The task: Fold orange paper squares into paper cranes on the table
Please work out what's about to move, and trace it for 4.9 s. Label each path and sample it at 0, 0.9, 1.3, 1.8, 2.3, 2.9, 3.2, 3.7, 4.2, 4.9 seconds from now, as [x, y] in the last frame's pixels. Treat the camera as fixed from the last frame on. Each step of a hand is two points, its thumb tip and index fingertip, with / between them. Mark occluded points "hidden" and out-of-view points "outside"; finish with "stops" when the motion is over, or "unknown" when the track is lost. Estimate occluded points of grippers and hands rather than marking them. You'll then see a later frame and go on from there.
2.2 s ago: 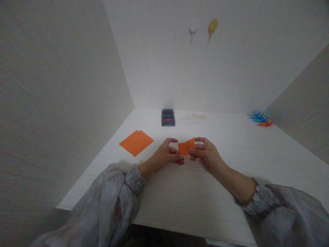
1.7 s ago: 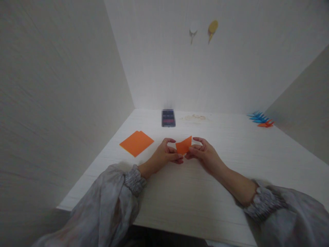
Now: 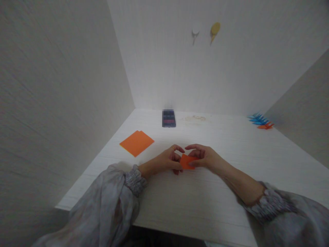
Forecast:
partly folded orange paper crane: [187, 162] [188, 153] [188, 154] [188, 158] [189, 160] [187, 159] [187, 159] [187, 161] stops
left hand: [184, 169]/[183, 154] [182, 150]/[179, 143] [181, 148]/[179, 147] [181, 150]/[179, 148] [181, 148]/[179, 149] [181, 149]/[179, 146] [180, 149]/[180, 146] [183, 153]/[180, 144] [182, 153]/[178, 143] [181, 153]/[174, 142]
right hand: [190, 165]/[186, 149] [187, 156]/[184, 147] [189, 156]/[184, 147] [190, 156]/[184, 151] [191, 157]/[184, 154] [187, 152]/[186, 151] [184, 154]/[183, 153] [184, 155]/[184, 156] [185, 155]/[185, 156] [185, 154]/[186, 159]

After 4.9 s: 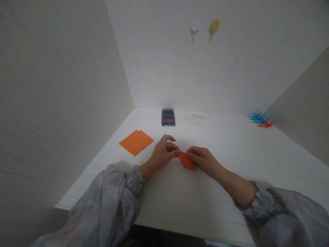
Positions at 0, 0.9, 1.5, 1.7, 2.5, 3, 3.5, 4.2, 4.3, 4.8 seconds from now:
partly folded orange paper crane: [187, 161] [189, 165] [187, 159] [187, 159] [183, 155] stops
left hand: [181, 152]/[174, 142] [184, 156]/[177, 144] [180, 150]/[172, 142] [180, 149]/[171, 141] [186, 160]/[179, 139] [184, 158]/[178, 136] [181, 155]/[179, 137] [184, 157]/[180, 138] [183, 155]/[179, 139] [182, 153]/[181, 143]
right hand: [185, 153]/[186, 158] [184, 155]/[185, 160] [188, 152]/[188, 156] [188, 152]/[188, 156] [185, 157]/[186, 151] [188, 151]/[187, 153] [188, 151]/[188, 154] stops

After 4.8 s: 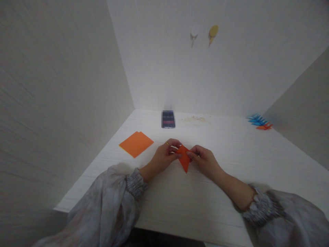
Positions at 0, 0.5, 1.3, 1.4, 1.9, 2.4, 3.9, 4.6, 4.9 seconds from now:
right hand: [188, 152]/[189, 157] [188, 153]/[189, 157] [187, 153]/[188, 155] [187, 153]/[188, 155] [187, 153]/[190, 158] [188, 153]/[190, 158] [185, 158]/[186, 155] stops

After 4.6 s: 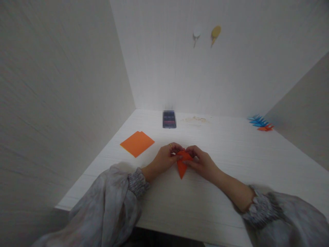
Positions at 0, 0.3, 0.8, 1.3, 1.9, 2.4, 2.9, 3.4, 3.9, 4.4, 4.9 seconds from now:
partly folded orange paper crane: [182, 162] [183, 159] [183, 155] [184, 155] [184, 155] [184, 153] [187, 154] [188, 155] [188, 155] [188, 157] [184, 154]
left hand: [183, 157]/[183, 150] [185, 159]/[184, 149] [185, 160]/[183, 149] [185, 161]/[184, 147] [185, 160]/[184, 147] [184, 157]/[184, 142] [184, 157]/[181, 141] [182, 155]/[181, 141] [184, 153]/[183, 144] [185, 158]/[183, 146] [183, 151]/[181, 146]

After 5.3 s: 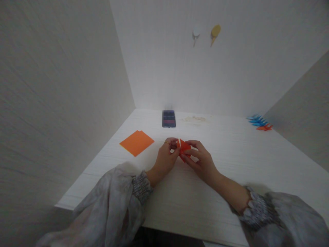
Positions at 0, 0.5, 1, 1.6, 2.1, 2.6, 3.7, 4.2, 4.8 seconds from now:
partly folded orange paper crane: [184, 150] [181, 148] [183, 147] [184, 147] [184, 145] [184, 147] [181, 145] [179, 145] [178, 144]
right hand: [185, 156]/[182, 155] [186, 156]/[184, 157] [182, 153]/[188, 159] [185, 154]/[191, 147] [186, 151]/[191, 157] [187, 151]/[186, 154] [187, 152]/[187, 158] [192, 150]/[187, 157] [191, 153]/[189, 156]

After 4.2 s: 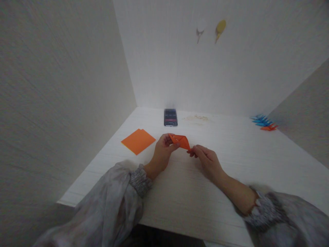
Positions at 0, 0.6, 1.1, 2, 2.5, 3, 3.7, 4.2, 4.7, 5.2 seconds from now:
partly folded orange paper crane: [180, 142] [179, 141] [182, 143] [187, 146] [189, 146] [188, 146] [188, 148] [187, 151] [188, 150] [187, 147]
left hand: [180, 143]/[175, 137] [180, 143]/[174, 136] [182, 145]/[175, 136] [186, 149]/[181, 140] [187, 147]/[185, 145] [188, 151]/[184, 144] [185, 146]/[180, 141] [182, 142]/[181, 147] [177, 137]/[181, 145] [187, 149]/[184, 153]
right hand: [193, 147]/[188, 155] [193, 150]/[191, 154] [192, 152]/[193, 157] [187, 150]/[192, 149] [189, 152]/[193, 145] [188, 152]/[192, 146] [187, 154]/[190, 146] [186, 157]/[189, 147] [188, 156]/[192, 145] [188, 153]/[191, 145]

